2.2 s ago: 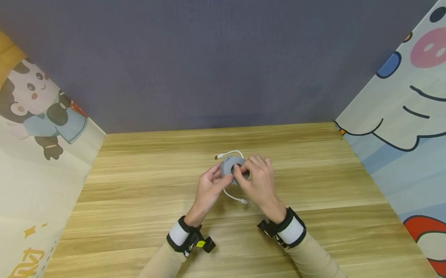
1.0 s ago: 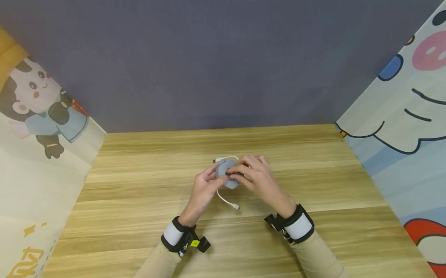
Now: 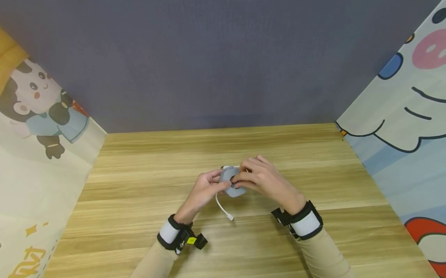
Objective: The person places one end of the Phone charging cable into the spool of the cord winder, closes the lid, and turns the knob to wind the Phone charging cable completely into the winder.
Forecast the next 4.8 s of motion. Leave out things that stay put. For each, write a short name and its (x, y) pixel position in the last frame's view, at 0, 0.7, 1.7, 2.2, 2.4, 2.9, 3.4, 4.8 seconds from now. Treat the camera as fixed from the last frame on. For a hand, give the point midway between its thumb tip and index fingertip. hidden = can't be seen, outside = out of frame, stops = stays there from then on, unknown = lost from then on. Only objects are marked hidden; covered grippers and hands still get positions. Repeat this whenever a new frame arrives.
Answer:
gray round cord winder: (233, 181) (234, 180) (232, 174) stops
white phone charging cable: (219, 204) (222, 201) (224, 198) stops
right hand: (237, 185) (237, 184) (235, 177) (237, 176) (237, 176) (238, 175) (240, 175) (242, 173)

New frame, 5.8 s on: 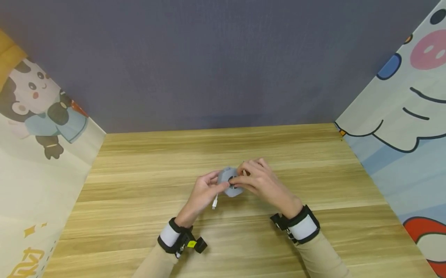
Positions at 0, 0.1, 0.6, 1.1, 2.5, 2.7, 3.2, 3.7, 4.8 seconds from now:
white phone charging cable: (215, 201) (215, 201) (216, 200) (217, 198) (243, 164) (243, 165) hidden hidden (219, 176)
right hand: (235, 186) (236, 187) (236, 186) (235, 183) (235, 177) (235, 177) (228, 179) (228, 188) (235, 181)

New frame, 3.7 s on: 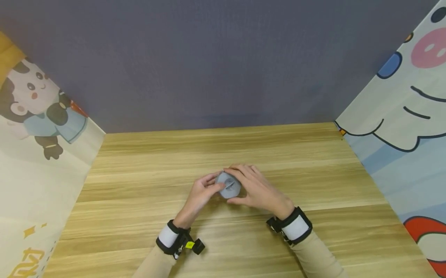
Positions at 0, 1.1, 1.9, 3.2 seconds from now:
gray round cord winder: (229, 185) (233, 180) stops
right hand: (228, 188) (235, 181) stops

